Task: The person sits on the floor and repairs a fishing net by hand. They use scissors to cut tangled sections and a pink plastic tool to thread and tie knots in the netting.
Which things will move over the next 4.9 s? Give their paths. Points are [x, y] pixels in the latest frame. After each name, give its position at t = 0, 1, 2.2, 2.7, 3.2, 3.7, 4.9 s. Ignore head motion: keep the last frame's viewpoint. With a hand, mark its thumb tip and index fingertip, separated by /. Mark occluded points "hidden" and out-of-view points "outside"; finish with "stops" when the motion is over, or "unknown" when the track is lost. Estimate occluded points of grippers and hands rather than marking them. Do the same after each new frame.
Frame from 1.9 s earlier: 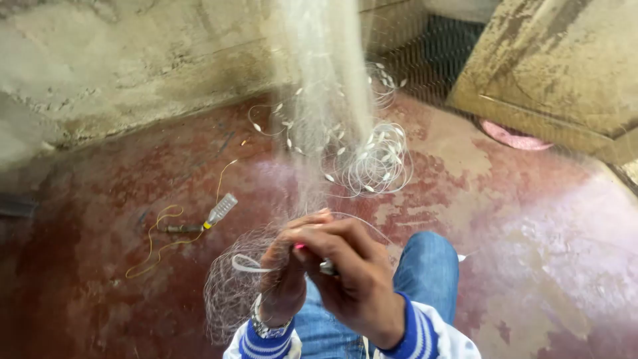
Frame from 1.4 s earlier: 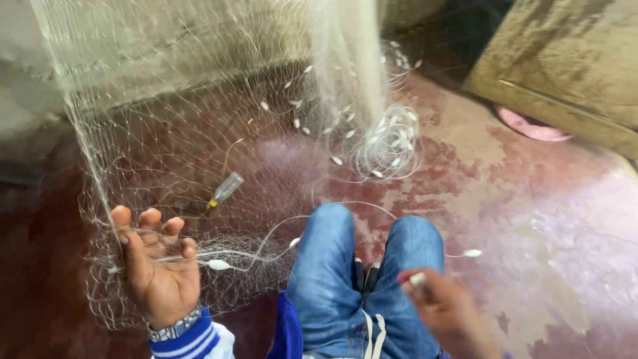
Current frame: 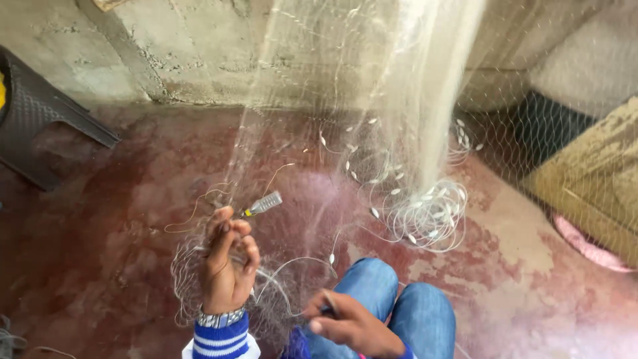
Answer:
white fishing net with float line: [339, 140] [387, 148] [377, 193] [389, 183] [398, 185] [408, 184] [383, 177]
pink-handled scissors: [334, 314] [542, 354] [419, 340] [417, 324] outside outside [437, 333]
left hand: [230, 228]/[227, 214] [222, 234]/[222, 219] [246, 239]/[245, 241] [324, 213]/[325, 212] [392, 287]/[387, 270] [275, 263]/[270, 274] [255, 298]/[251, 308]
right hand: [310, 326]/[316, 323] [570, 315]/[538, 323] [399, 335]/[402, 320] [393, 322]/[410, 292] outside outside [425, 331]/[433, 327]

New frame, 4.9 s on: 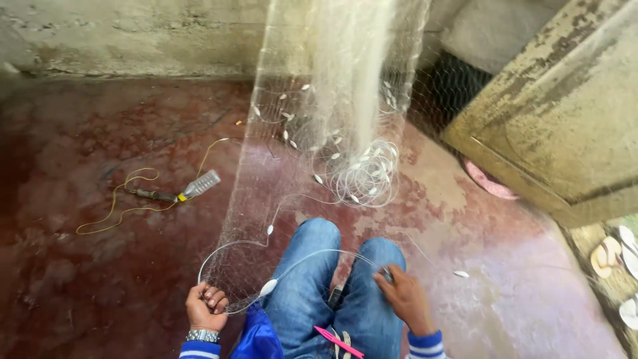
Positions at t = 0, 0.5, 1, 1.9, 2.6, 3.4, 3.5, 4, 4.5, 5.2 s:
white fishing net with float line: [324, 140] [347, 136] [351, 134] [344, 146] [351, 156] [346, 183] [346, 183] [337, 147] [355, 122] [369, 120]
pink-handled scissors: [387, 276] outside [479, 347] [395, 318] [418, 327] [442, 297] [431, 294] hidden hidden hidden
left hand: [206, 283]/[203, 293] [261, 272]/[256, 270] [298, 288]/[288, 287] [325, 284]/[326, 283] [369, 293]/[371, 299] [315, 207]/[328, 208] [305, 201]/[318, 204] [268, 194]/[279, 196] [269, 198]/[279, 202] [285, 177]/[293, 187]
right hand: [377, 277]/[382, 272] [524, 347]/[525, 351] unknown

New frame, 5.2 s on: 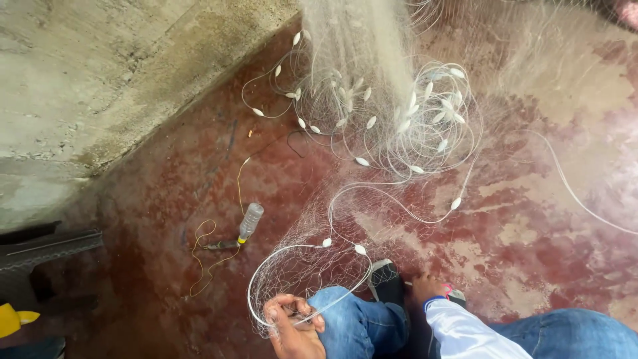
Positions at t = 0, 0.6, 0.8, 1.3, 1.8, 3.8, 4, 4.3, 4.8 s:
white fishing net with float line: [369, 115] [359, 116] [356, 123] [368, 150] [349, 257] [334, 233] [353, 198] [334, 260] [356, 194]
pink plastic netting needle: [449, 290] [423, 293] [415, 294] [393, 263] outside outside [499, 327] [567, 317] outside
left hand: [270, 308]/[293, 300] [278, 300]/[297, 294] [284, 297]/[297, 292] [292, 304]/[298, 300] outside outside [476, 339]/[499, 317] outside/[570, 340] outside
right hand: [414, 285]/[417, 281] [418, 270]/[421, 264] [402, 262]/[411, 258] [405, 274]/[407, 268] outside unknown

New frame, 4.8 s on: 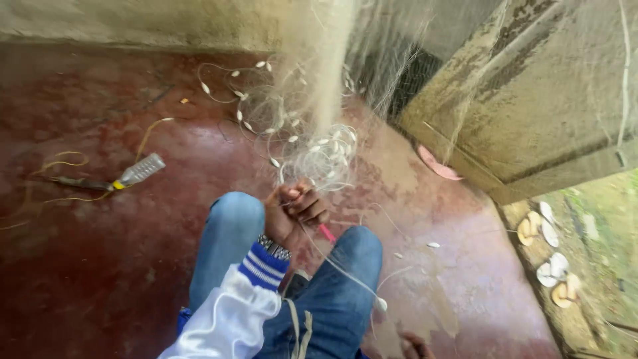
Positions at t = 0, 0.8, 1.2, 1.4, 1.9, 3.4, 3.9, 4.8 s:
white fishing net with float line: [324, 110] [315, 87] [308, 91] [305, 98] [303, 117] [297, 136] [293, 139] [297, 153]
pink-handled scissors: hidden [381, 226] [416, 297] [427, 292] [431, 296] [365, 267] [343, 262] [349, 237]
pink plastic netting needle: [319, 225] [313, 218] [322, 185] [324, 189] [332, 193] [352, 236] [362, 221] [383, 229]
left hand: [297, 197]/[305, 190] [305, 209]/[325, 193] [315, 141]/[312, 146] [321, 145]/[334, 148] [326, 147]/[339, 152] [357, 189]/[363, 201] [352, 183]/[366, 194] [370, 202]/[377, 196]
right hand: [414, 336]/[409, 331] [367, 222]/[364, 226] [417, 275]/[419, 283] [436, 270]/[433, 282] [444, 272]/[447, 284] [370, 252]/[368, 245] [358, 237]/[349, 237] [352, 211]/[359, 217]

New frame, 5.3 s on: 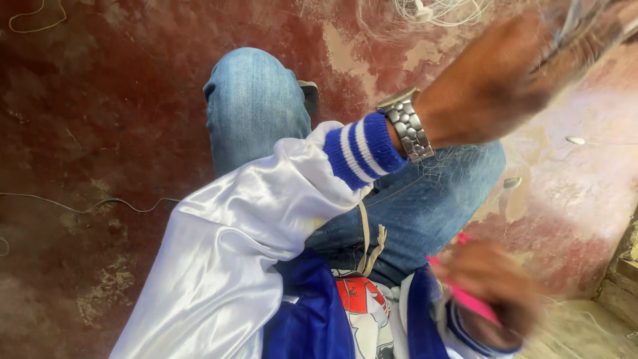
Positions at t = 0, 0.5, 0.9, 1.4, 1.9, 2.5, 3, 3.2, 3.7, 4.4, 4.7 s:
white fishing net with float line: [449, 20] outside outside outside outside outside outside outside outside outside outside
pink-handled scissors: [461, 249] hidden hidden hidden [514, 196] [611, 297] [570, 340] [558, 337] [625, 354] [603, 348] [509, 300]
pink plastic netting needle: [467, 295] [365, 249] [374, 252] [385, 254] stops
right hand: [470, 315]/[451, 281] [380, 258]/[369, 247] [391, 255]/[403, 237] [573, 78]/[599, 53] [486, 188]/[519, 183] [593, 272]/[623, 283] [541, 306]/[571, 309] [536, 320]/[548, 308] [599, 317]/[630, 331] [574, 309]/[602, 326] [487, 272]/[504, 278]

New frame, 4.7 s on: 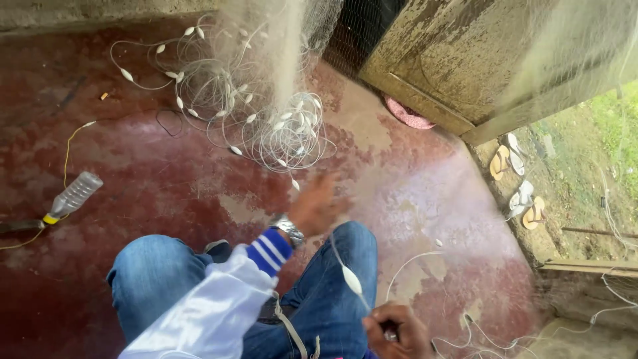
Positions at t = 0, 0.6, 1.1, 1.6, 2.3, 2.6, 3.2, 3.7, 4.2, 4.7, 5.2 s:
white fishing net with float line: [284, 90] [281, 73] [230, 75] [231, 85] [226, 83] [234, 81] [206, 75] [200, 66] [199, 64] [212, 74] [217, 86]
pink-handled scissors: [391, 334] [386, 342] [417, 286] [418, 278] [442, 273] [465, 295] [380, 201] [332, 167] [435, 237] [451, 260] [425, 257]
left hand: [355, 198]/[341, 184] [338, 126]/[342, 126] [272, 151]/[262, 134] [262, 138]/[276, 136] [190, 104]/[205, 115] [192, 104]/[209, 119] [205, 118]/[218, 130] [207, 108]/[224, 119] [185, 99]/[195, 107] [250, 120]/[248, 115] [317, 167]/[308, 151]
right hand: [367, 320]/[378, 318] [354, 340]/[373, 332] [393, 270]/[418, 268] [397, 260]/[423, 251] [421, 255]/[443, 257] [478, 275]/[474, 268] [393, 163]/[393, 147] [326, 139]/[325, 128] [488, 212]/[472, 216] [452, 224]/[457, 229] [397, 230]/[403, 229]

